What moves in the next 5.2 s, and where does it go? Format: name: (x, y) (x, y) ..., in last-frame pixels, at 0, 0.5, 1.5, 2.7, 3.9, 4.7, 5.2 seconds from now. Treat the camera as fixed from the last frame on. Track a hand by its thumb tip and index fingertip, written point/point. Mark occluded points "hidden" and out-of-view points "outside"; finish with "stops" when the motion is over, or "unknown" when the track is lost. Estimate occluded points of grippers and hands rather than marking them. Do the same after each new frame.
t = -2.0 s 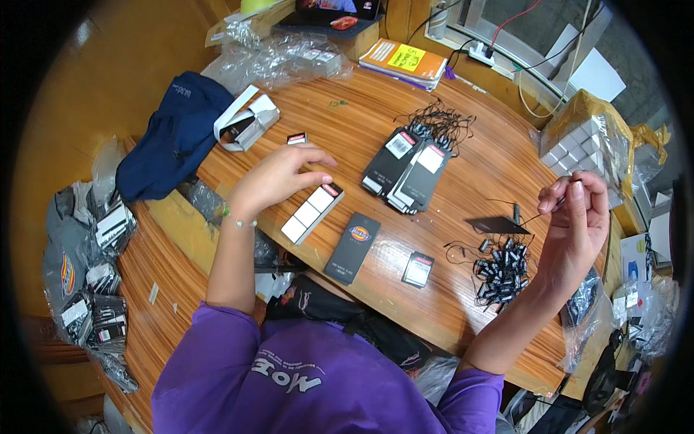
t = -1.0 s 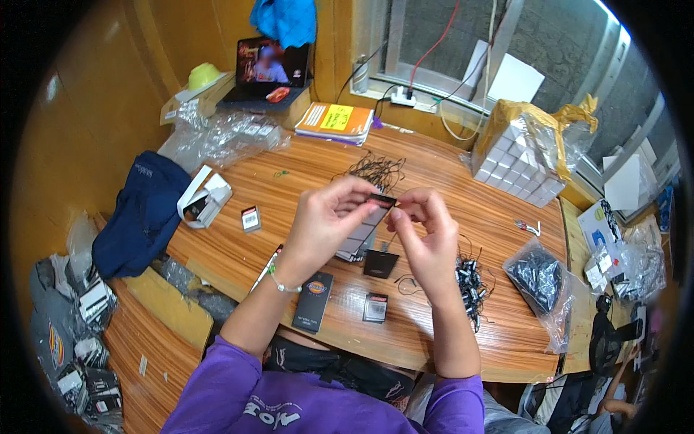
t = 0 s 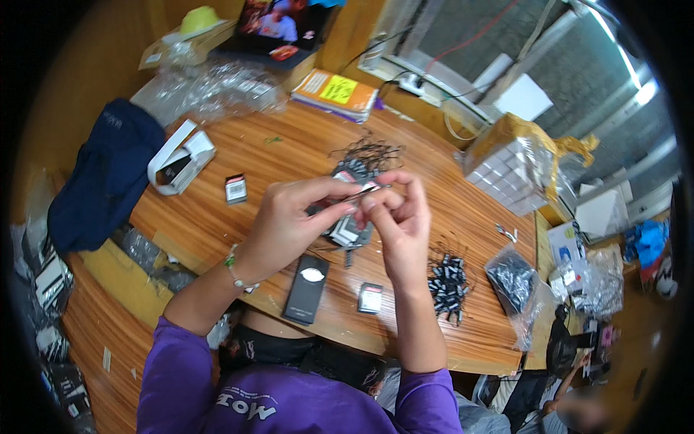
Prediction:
black hang tag with barcode label and cord: (379, 242) (338, 221) (340, 236) (328, 201) (329, 205) (333, 224) (328, 211)
long tag with white panels: (347, 197) (326, 192) (328, 167) (298, 183) (292, 187) (323, 205) (318, 201)
left hand: (349, 208)/(352, 191) (337, 202)/(341, 187) (331, 218)/(350, 209) (327, 181)/(328, 157) (323, 173)/(323, 162) (332, 225)/(325, 160) (306, 183)/(301, 162)
right hand: (368, 200)/(381, 179) (354, 193)/(364, 180) (359, 180)/(353, 185) (362, 160)/(361, 144) (354, 169)/(356, 148) (372, 160)/(372, 145) (392, 152)/(389, 140)

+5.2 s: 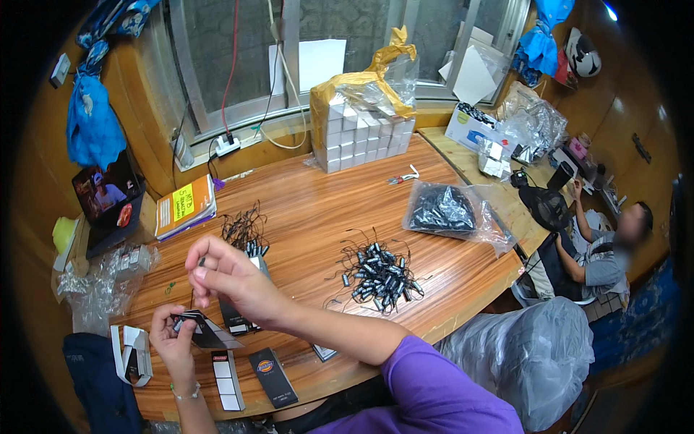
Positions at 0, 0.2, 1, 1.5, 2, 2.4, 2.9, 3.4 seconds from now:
black hang tag with barcode label and cord: (213, 334) (212, 324) (192, 309) (198, 330) (206, 342) (203, 331) (209, 341) (205, 339)
long tag with white panels: (206, 329) (207, 323) (192, 309) (202, 336) (206, 340) (209, 344) stops
left hand: (195, 318)/(180, 308) (197, 318)/(190, 311) (183, 306)/(181, 292) (190, 312)/(184, 296) (189, 310)/(191, 303) (192, 308)/(195, 305) (196, 310)/(200, 306) (190, 307)/(194, 304)
right hand: (195, 271)/(191, 261) (204, 260)/(201, 244) (206, 291)/(200, 288) (204, 303)/(200, 283) (206, 306)/(199, 286) (209, 304)/(201, 286) (208, 311)/(201, 293) (203, 318)/(206, 311)

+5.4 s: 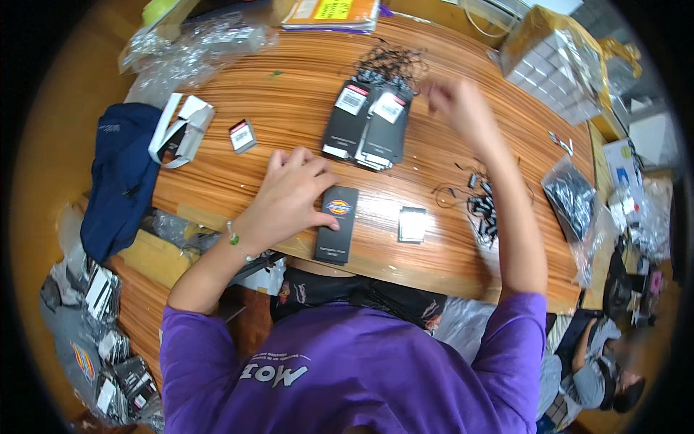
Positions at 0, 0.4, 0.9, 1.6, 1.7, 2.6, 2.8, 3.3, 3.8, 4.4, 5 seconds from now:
black Dickies hang tag: (337, 224) (336, 213) (368, 232) (385, 221) (388, 217) (243, 218) (322, 249) (399, 257) (396, 246) (384, 264) (401, 149)
small barcode tag with red stripe: (412, 225) (424, 226) (371, 219) (383, 210) (386, 208) (226, 207) (311, 236) (396, 246) (390, 251) (384, 256) (402, 136)
black cord with plastic seal: hidden hidden hidden (479, 174) (488, 168) (487, 165) (506, 192) (493, 175) (379, 180) (402, 184) (474, 126)
left hand: (336, 224)/(335, 185) (338, 205)/(337, 181) (358, 214)/(363, 195) (367, 198)/(367, 180) (367, 200)/(367, 182) (216, 201)/(209, 187) (304, 220)/(299, 196) (384, 220)/(387, 201) (372, 209)/(377, 195) (375, 231)/(382, 222) (387, 128)/(396, 108)
right hand: (429, 93)/(422, 86) (423, 225)/(431, 214) (440, 197)/(449, 185) (480, 178)/(489, 178) (486, 180)/(493, 183) (487, 167)/(485, 151) (517, 191)/(512, 182) (500, 169)/(497, 158) (406, 179)/(406, 172) (429, 152)/(434, 143) (528, 115)/(524, 104)

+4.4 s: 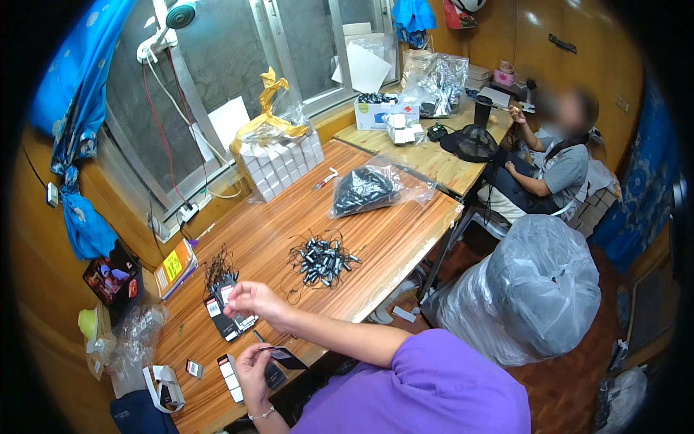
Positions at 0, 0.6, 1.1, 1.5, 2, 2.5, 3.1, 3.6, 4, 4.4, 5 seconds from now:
black Dickies hang tag: (285, 357) (224, 313) (196, 302) (197, 305) (206, 301) (201, 290) (199, 287) (214, 308) (226, 295) (224, 309) (222, 309)
small barcode tag with red stripe: (279, 354) (219, 309) (194, 300) (194, 300) (201, 293) hidden hidden (212, 308) hidden hidden hidden
black cord with plastic seal: (241, 322) (215, 282) (204, 289) (196, 286) (201, 285) (202, 283) (202, 278) (208, 279) (227, 295) (228, 308) (228, 300)
long tag with white panels: (231, 378) (231, 378) (231, 378) (231, 378) (231, 378) (231, 378) (231, 378) (232, 379) (233, 381) (211, 364) (199, 308)
left hand: (268, 350)/(266, 344) (214, 312)/(210, 302) (190, 303)/(183, 297) (191, 301)/(184, 299) (198, 291)/(191, 288) (199, 288)/(194, 283) (198, 290)/(195, 284) (216, 311)/(210, 301) (234, 369)/(223, 357) (209, 353)/(201, 342) (203, 296)/(198, 292)
right hand: (231, 302)/(231, 297) (217, 257)/(215, 255) (203, 290)/(206, 288) (200, 289)/(202, 286) (203, 283)/(205, 280) (200, 281)/(201, 281) (202, 283)/(202, 281) (204, 243)/(202, 248) (203, 285)/(198, 285) (204, 294)/(201, 294) (203, 288)/(200, 278)

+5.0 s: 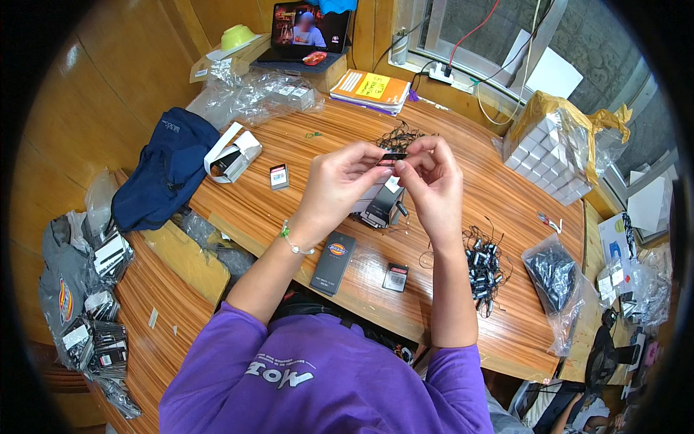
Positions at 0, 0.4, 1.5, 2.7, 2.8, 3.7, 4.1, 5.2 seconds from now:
black Dickies hang tag: (385, 204) (396, 208) (400, 203) (389, 191) (383, 197) (385, 207) (379, 228) (402, 229)
small barcode tag with red stripe: hidden (389, 207) hidden hidden (386, 189) (385, 209) (385, 217) (403, 204)
black cord with plastic seal: (401, 207) (403, 185) (423, 161) (386, 164) (381, 164) (383, 163) (385, 168) (392, 150)
long tag with white panels: (374, 184) (379, 170) (403, 218) (395, 185) (390, 195) hidden hidden hidden
left hand: (387, 170)/(387, 159) (393, 168)/(393, 161) (388, 176)/(389, 170) (385, 176)/(381, 162) (384, 174)/(380, 160) (383, 172)/(382, 157) (383, 174)/(383, 162) (392, 145)/(395, 120)
right hand: (398, 165)/(407, 153) (405, 158)/(415, 142) (470, 143)/(464, 143) (415, 160)/(412, 152) (410, 164)/(410, 153) (400, 171)/(411, 152) (399, 170)/(411, 155) (403, 154)/(389, 173)

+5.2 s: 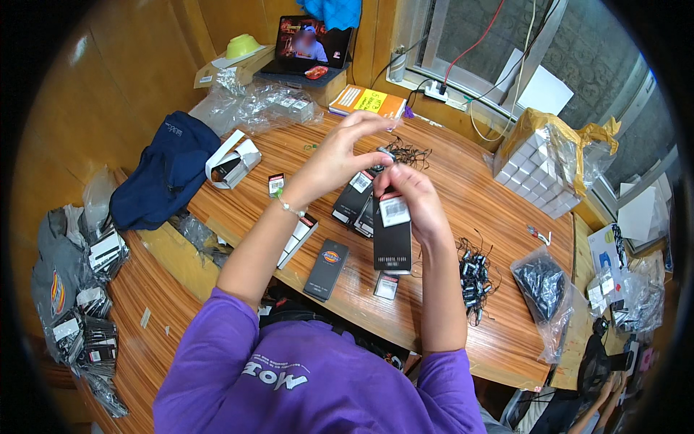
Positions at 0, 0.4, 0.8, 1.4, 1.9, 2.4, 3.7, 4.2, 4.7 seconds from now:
black Dickies hang tag: (393, 233) (384, 214) (350, 197) stops
small barcode tag with red stripe: (394, 210) (396, 193) (362, 183) stops
black cord with plastic seal: (385, 163) (379, 169) (403, 162) (400, 147) (398, 160) hidden hidden hidden hidden
black Dickies hang tag: (325, 269) (325, 269) (325, 269) (325, 269) (325, 269) (325, 269) (354, 279) (354, 286) (402, 292)
small barcode tag with red stripe: (386, 285) (386, 285) (386, 285) (386, 285) (386, 285) (386, 285) (351, 276) (354, 277) (406, 286)
black cord with plastic seal: hidden hidden hidden hidden hidden hidden (462, 280) (463, 272) (439, 263)
left hand: (385, 158)/(388, 135) (388, 188)/(389, 161) (363, 183)/(371, 164) (363, 181)/(369, 167) (361, 186)/(361, 179) (335, 219)/(339, 198) (347, 266)/(351, 255) (349, 266)/(356, 261) (406, 272)/(413, 270)
right hand: (395, 167)/(382, 184) (407, 155)/(394, 170) (418, 146)/(405, 149) (427, 110)/(418, 115) (413, 131)/(412, 134) (411, 243)/(414, 231) (461, 281)/(463, 278) (460, 272)/(465, 266) (446, 270)/(442, 256)

